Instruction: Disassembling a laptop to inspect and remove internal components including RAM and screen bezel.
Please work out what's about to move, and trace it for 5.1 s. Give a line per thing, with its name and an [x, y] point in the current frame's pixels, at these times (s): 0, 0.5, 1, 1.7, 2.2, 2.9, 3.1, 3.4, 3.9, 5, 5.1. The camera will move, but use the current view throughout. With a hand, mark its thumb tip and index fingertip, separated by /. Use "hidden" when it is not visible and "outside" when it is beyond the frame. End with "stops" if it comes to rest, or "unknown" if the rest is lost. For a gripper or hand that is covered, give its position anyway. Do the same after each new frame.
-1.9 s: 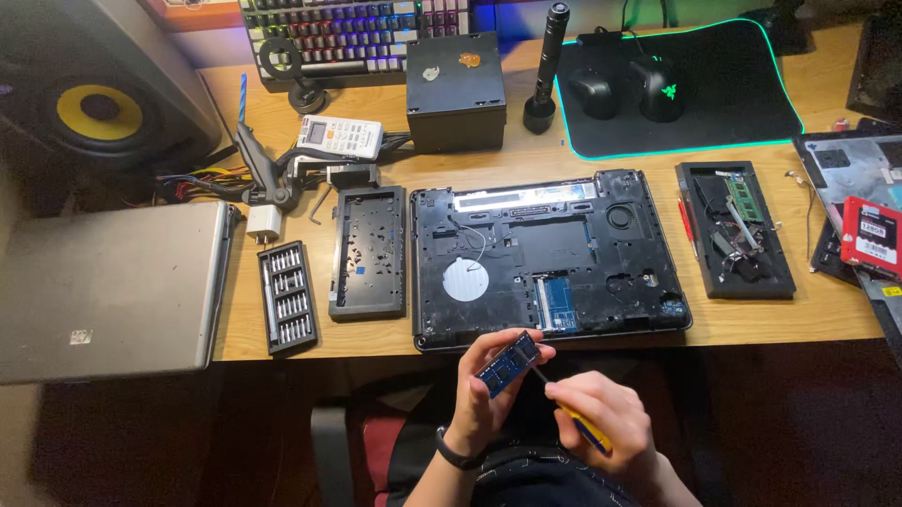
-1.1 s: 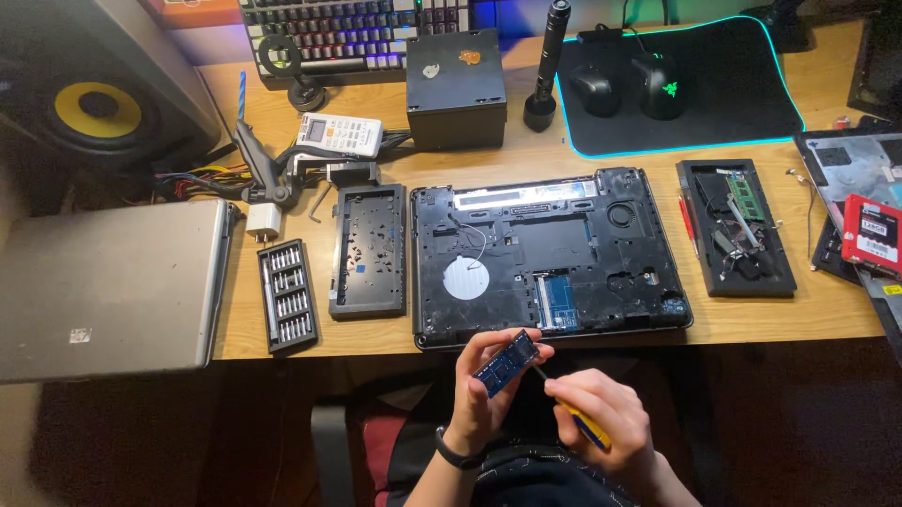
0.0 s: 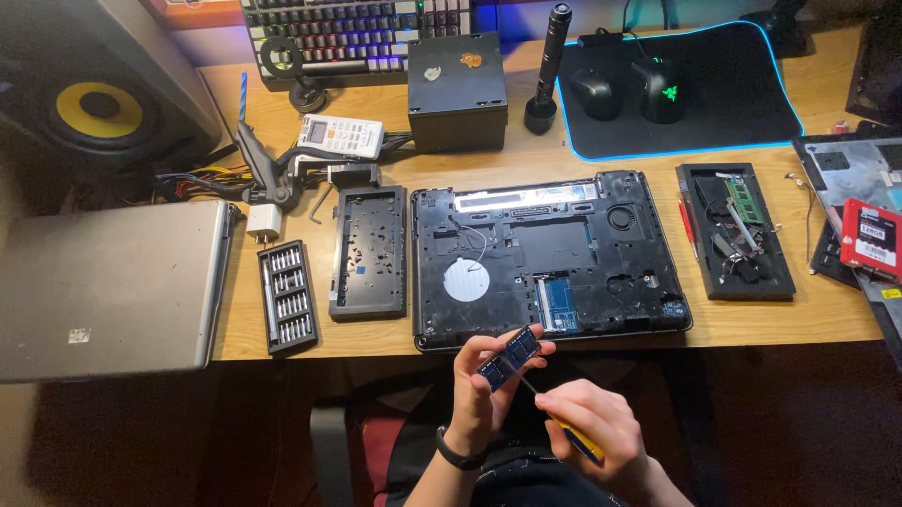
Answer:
yellow and blue screwdriver: [569, 430] [568, 426] [573, 423] [570, 424] [569, 424] [572, 427] [572, 426] [577, 417] stops
left hand: [476, 383]/[504, 341] [480, 387]/[508, 343] [481, 387]/[509, 342] [482, 386]/[509, 344] [483, 384]/[511, 341] [480, 385]/[507, 341] [481, 385]/[509, 343] [479, 385]/[511, 336] [483, 386]/[519, 329] stops
right hand: [548, 419]/[545, 397] [550, 414]/[545, 395] [552, 413]/[548, 392] [547, 415]/[545, 393] [549, 414]/[545, 393] [550, 416]/[547, 395] [552, 412]/[547, 393] [552, 410]/[552, 384] [560, 411]/[556, 382] [559, 411]/[554, 385] [563, 406]/[557, 378]

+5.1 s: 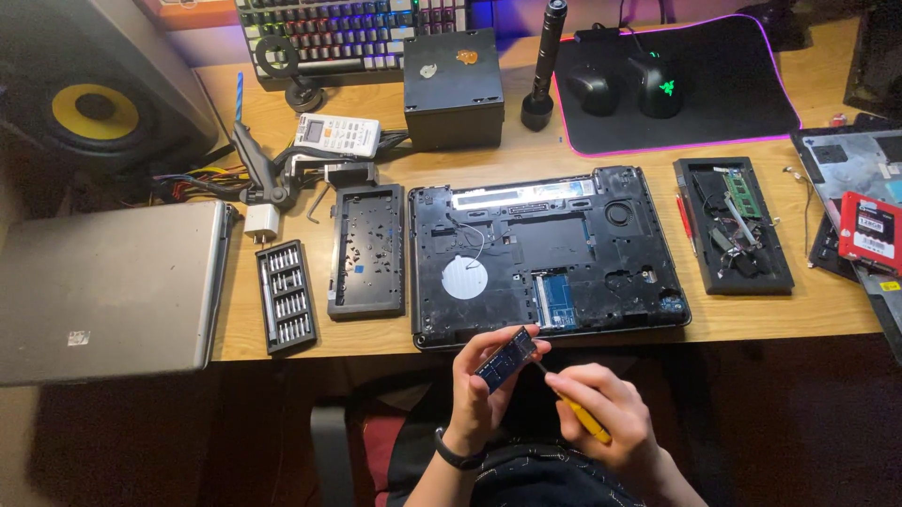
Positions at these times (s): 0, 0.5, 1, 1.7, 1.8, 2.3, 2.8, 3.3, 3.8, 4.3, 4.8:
blue laptop RAM module: [505, 359] [507, 358] [504, 356] [548, 367] [556, 366] [569, 343] [539, 346] [533, 319] [532, 325] stops
yellow and blue screwdriver: [578, 411] [586, 412] [613, 400] [599, 385] [609, 377] [624, 340] [639, 329] [586, 372] [582, 383] [582, 386] [584, 377]
left hand: [474, 385]/[515, 329] [469, 377]/[512, 319] [473, 378]/[512, 313] [535, 364]/[540, 362] [536, 367]/[547, 365] [564, 388]/[548, 327] [519, 369]/[517, 330] [505, 336]/[514, 305] [522, 347]/[510, 315] [518, 351]/[507, 319] [527, 353]/[514, 321]
right hand: [560, 404]/[554, 375] [568, 404]/[559, 378] [587, 390]/[572, 371] [557, 380]/[569, 365] [568, 375]/[579, 353] [603, 332]/[596, 331] [630, 340]/[615, 315] [564, 355]/[557, 340] [559, 367]/[552, 350] [560, 375]/[556, 354] [561, 367]/[562, 347]

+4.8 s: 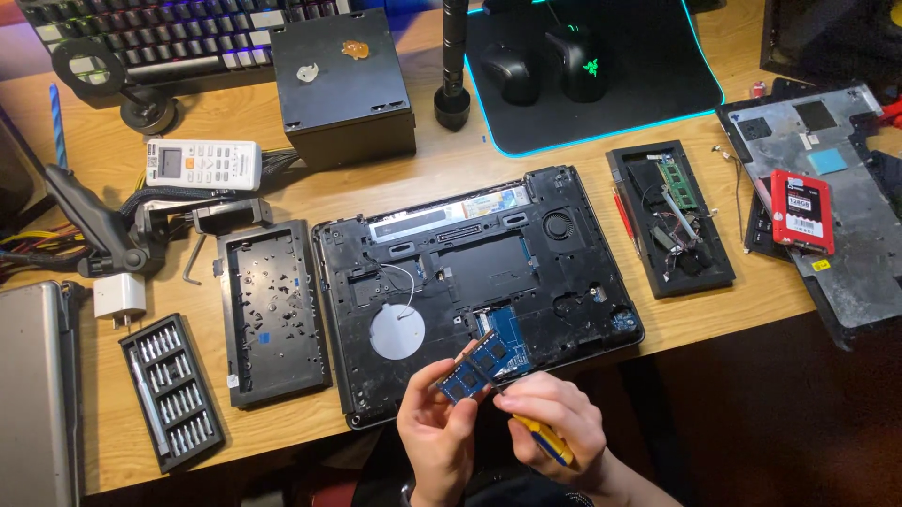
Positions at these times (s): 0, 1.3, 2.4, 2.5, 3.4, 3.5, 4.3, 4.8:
blue laptop RAM module: [475, 368] [461, 370] [449, 369] [444, 367] [436, 365] [436, 367] [440, 365] [442, 372]
yellow and blue screwdriver: [537, 430] [548, 424] [541, 430] [537, 434] [529, 441] [532, 442] [520, 450] [549, 446]
left hand: [470, 399]/[451, 359] [450, 400]/[434, 354] [438, 399]/[423, 357] [429, 398]/[415, 356] [422, 400]/[408, 356] [423, 400]/[408, 357] [396, 390]/[412, 358] [421, 379]/[422, 353]
right hand: [511, 418]/[508, 399] [519, 413]/[516, 394] [515, 417]/[514, 398] [511, 424]/[510, 405] [508, 433]/[502, 414] [506, 440]/[502, 414] [495, 444]/[491, 424] [524, 439]/[513, 421]

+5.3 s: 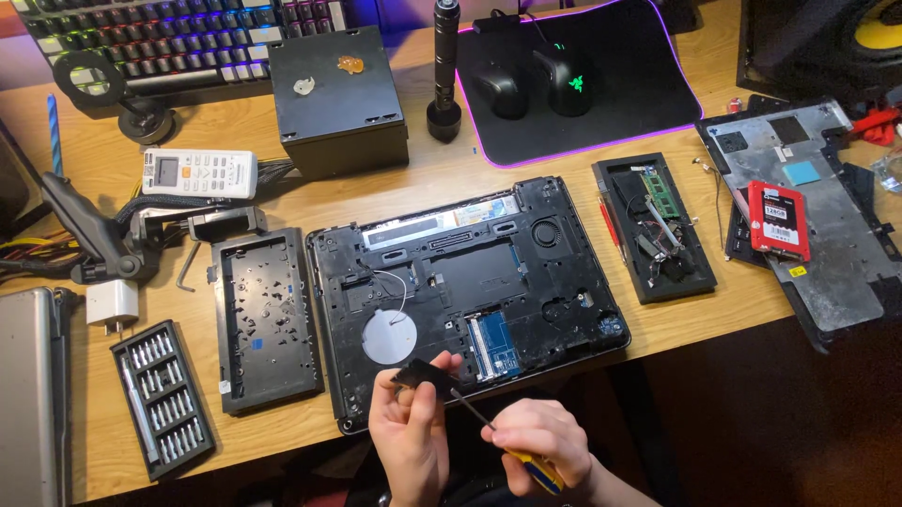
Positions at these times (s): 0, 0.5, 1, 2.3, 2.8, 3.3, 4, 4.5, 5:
blue laptop RAM module: [426, 377] [410, 382] [411, 384] [415, 385] [424, 368] [436, 351] [435, 352] stops
yellow and blue screwdriver: [521, 456] [516, 457] [507, 454] [526, 439] [535, 430] stops
left hand: [427, 386]/[418, 369] [413, 386]/[396, 367] [414, 385]/[404, 360] [429, 384]/[415, 364] [433, 372]/[416, 352] [443, 371]/[456, 345] [439, 372]/[454, 348] [439, 372]/[451, 347] [433, 372]/[446, 347]
right hand: [497, 452]/[500, 432] [490, 453]/[487, 433] [479, 441]/[476, 427] [503, 429]/[504, 411] [511, 417]/[508, 402] [516, 411]/[513, 394] [515, 413]/[512, 395] stops

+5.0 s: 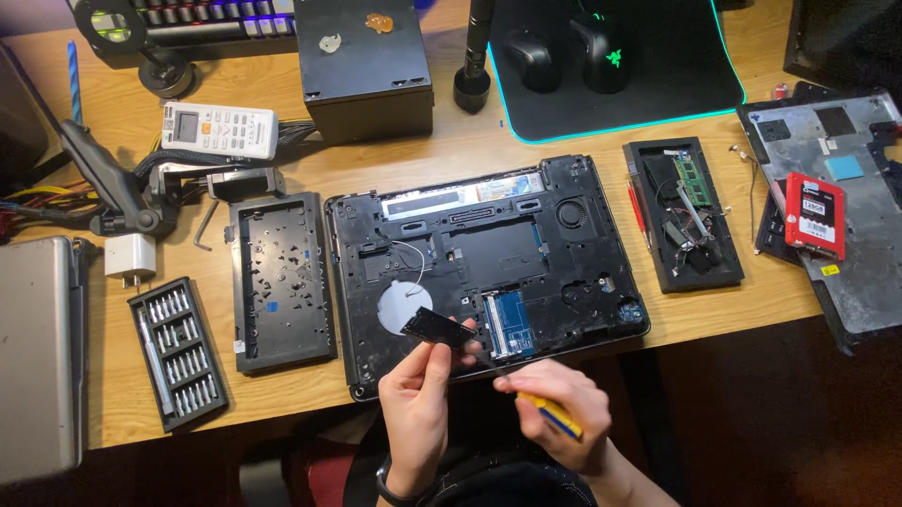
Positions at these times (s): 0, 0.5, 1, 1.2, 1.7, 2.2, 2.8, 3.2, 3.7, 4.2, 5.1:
blue laptop RAM module: [438, 328] [433, 329] [432, 323] [434, 323] [453, 334] [502, 355] [452, 344] [456, 350] [505, 371] [625, 239] [665, 198]
yellow and blue screwdriver: [543, 407] [546, 411] [529, 419] [566, 415] [548, 401] [565, 372] [528, 425] [527, 438] [586, 402] [677, 293] [664, 248]
left hand: [442, 348]/[456, 324] [438, 349]/[453, 328] [434, 348]/[442, 319] [434, 347]/[441, 317] [447, 349]/[462, 331] [495, 381]/[486, 375] [443, 356]/[460, 332] [444, 357]/[465, 335] [487, 363]/[509, 358] [483, 352]/[500, 351] [386, 363]/[380, 326]
right hand: [517, 396]/[515, 378] [520, 400]/[517, 380] [506, 407]/[505, 390] [541, 416]/[541, 378] [522, 383]/[519, 364] [535, 366]/[525, 351] [505, 415]/[504, 389] [502, 422]/[495, 402] [536, 398]/[556, 363] [632, 263]/[662, 248] [646, 239]/[646, 229]

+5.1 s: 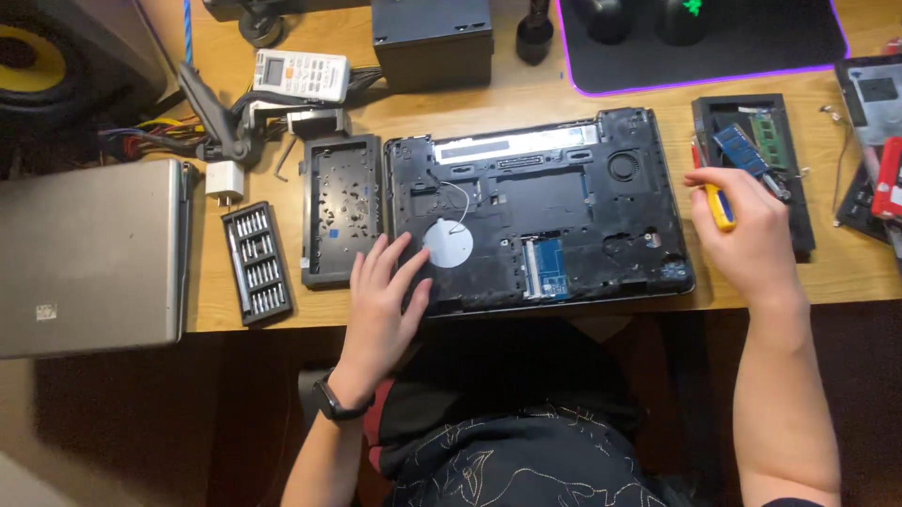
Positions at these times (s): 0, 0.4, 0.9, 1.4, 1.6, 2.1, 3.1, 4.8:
yellow and blue screwdriver: [715, 200] [668, 199] [667, 199] [669, 199] [675, 203] [676, 187] hidden hidden
left hand: [427, 286]/[424, 253] [453, 238]/[458, 199] [450, 220]/[451, 198] [421, 199]/[444, 175] [428, 196]/[439, 186] [424, 202]/[428, 199] [475, 248]/[455, 237] [481, 205]/[467, 200]
right hand: [696, 190]/[697, 179] [649, 201]/[653, 168] [650, 199]/[652, 170] [650, 199]/[652, 170] [656, 202]/[658, 175] [666, 190]/[669, 166] [637, 215]/[633, 203] [640, 216]/[635, 204]

